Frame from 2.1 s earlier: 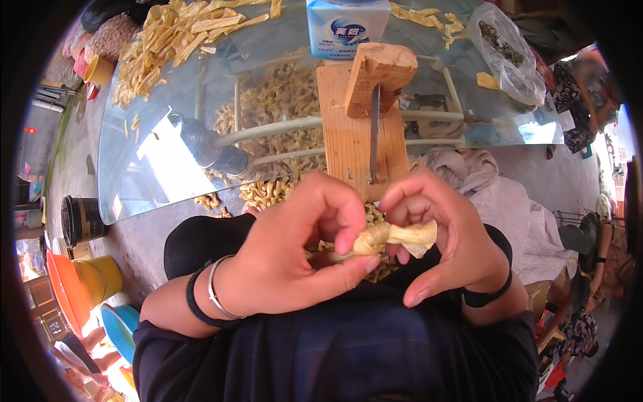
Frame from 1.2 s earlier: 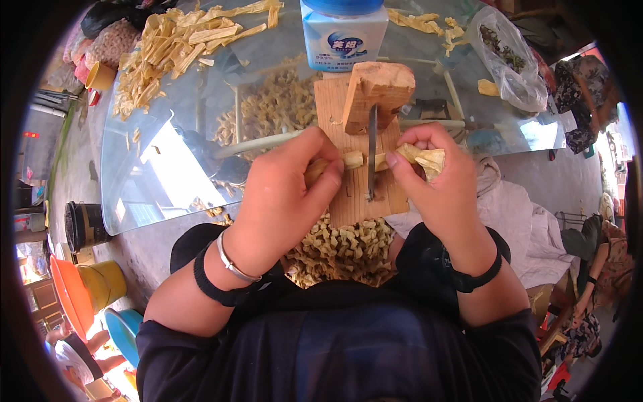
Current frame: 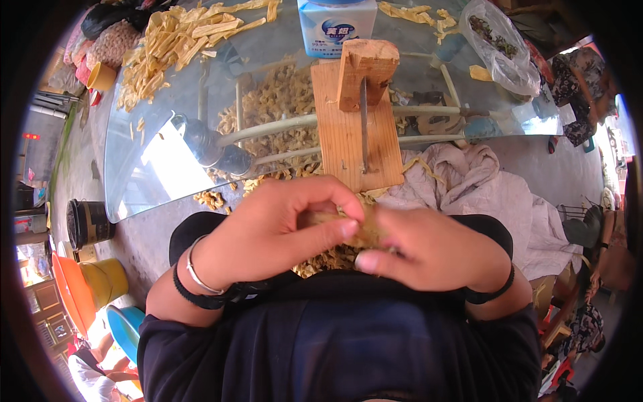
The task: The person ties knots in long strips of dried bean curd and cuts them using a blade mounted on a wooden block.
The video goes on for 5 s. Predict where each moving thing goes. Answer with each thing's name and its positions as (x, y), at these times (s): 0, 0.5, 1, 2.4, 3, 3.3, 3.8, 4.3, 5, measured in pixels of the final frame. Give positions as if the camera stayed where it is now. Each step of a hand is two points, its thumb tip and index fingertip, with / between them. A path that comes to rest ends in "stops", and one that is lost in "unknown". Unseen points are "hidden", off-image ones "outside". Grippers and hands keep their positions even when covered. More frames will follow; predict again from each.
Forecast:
long dried bean curd strip: (357, 226) (378, 210) (441, 228) (375, 222) (379, 204) (398, 172) (418, 202) (439, 179) (376, 257)
left hand: (348, 231)/(351, 222) (366, 272)/(362, 235) (355, 245)/(352, 224) (322, 227)/(315, 222) (331, 216)/(321, 204) (333, 213)/(321, 196) (323, 209)/(315, 186) (395, 270)/(387, 167) (359, 262)/(356, 245)
right hand: (366, 249)/(375, 237) (358, 265)/(367, 284) (397, 239)/(395, 220) (390, 230)/(408, 227) (390, 217)/(397, 212) (482, 141)/(446, 125) (437, 144)/(399, 161) (470, 160)/(413, 181) (360, 223)/(334, 224)

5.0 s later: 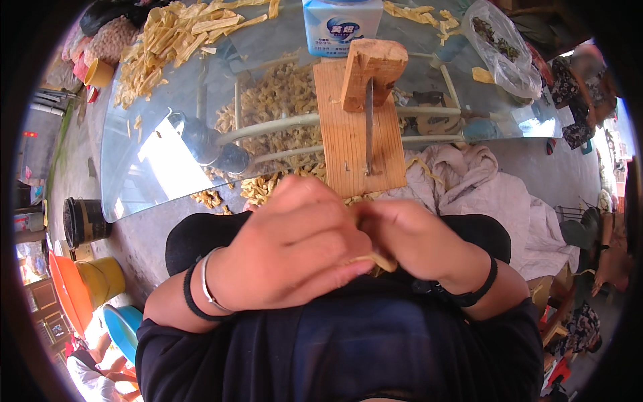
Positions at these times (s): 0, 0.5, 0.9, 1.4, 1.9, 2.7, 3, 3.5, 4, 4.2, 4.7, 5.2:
long dried bean curd strip: (378, 260) (356, 268) (401, 219) (411, 247) (401, 256) (403, 233) (409, 225) (396, 250) (378, 220) (378, 199) (335, 145) hidden
left hand: (362, 266)/(360, 249) (368, 281)/(380, 245) (360, 233)/(349, 205) (367, 254)/(380, 221) (358, 266)/(372, 228) (376, 247)/(391, 225) (369, 245)/(360, 228) (373, 264)/(347, 258) (355, 225)/(357, 208) (344, 215)/(342, 199) (342, 147)/(335, 130) (260, 200)/(259, 188)
right hand: (362, 226)/(335, 226) (371, 269)/(358, 242) (373, 235)/(371, 211) (398, 269)/(406, 235) (390, 283)/(398, 251) (382, 217)/(396, 191) (383, 220)/(406, 196) (384, 260)/(378, 221) (395, 218)/(401, 210) (395, 191)/(404, 187) (381, 136)/(389, 135) (423, 245)/(435, 213)

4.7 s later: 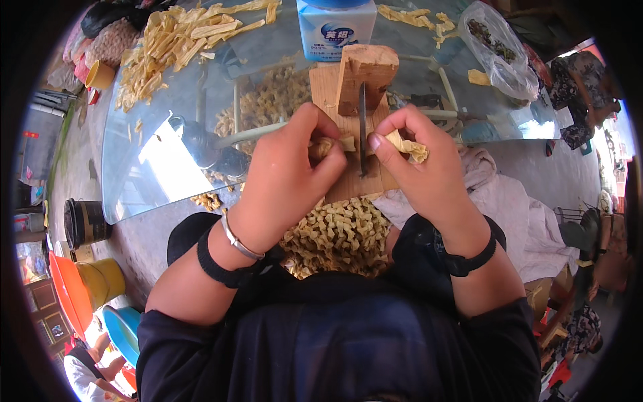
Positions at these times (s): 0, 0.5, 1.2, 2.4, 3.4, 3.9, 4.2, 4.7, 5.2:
pile of bean curd knots: (337, 236) (337, 236) (326, 238) (325, 212) (340, 196) (329, 191) (324, 183) (330, 182) (335, 188)
left hand: (339, 149)/(331, 132) (257, 201)/(256, 189) (307, 274)/(294, 272) (334, 217)/(336, 201) (332, 189)/(347, 180) (301, 206)/(319, 200) (310, 202)/(317, 187) (334, 217)/(349, 210) (348, 214)/(357, 209)
right hand: (376, 139)/(385, 137) (418, 246)/(430, 214) (358, 256)/(378, 254) (404, 207)/(395, 193) (439, 235)/(439, 210) (437, 254)/(441, 224) (434, 255)/(436, 227) (430, 267)/(428, 225) (444, 260)/(449, 214)

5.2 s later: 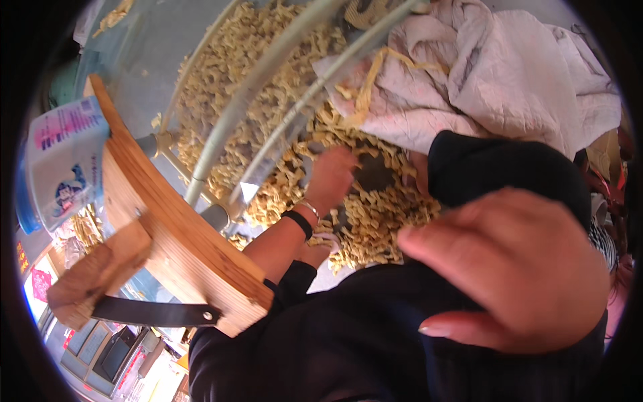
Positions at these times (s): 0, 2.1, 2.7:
pile of bean curd knots: (316, 161) (320, 175) (330, 160)
left hand: (350, 175)/(355, 162) (328, 244)/(328, 234) (363, 201)/(374, 196)
right hand: (430, 329)/(420, 232) (453, 347)/(454, 232) (494, 380)/(489, 186)

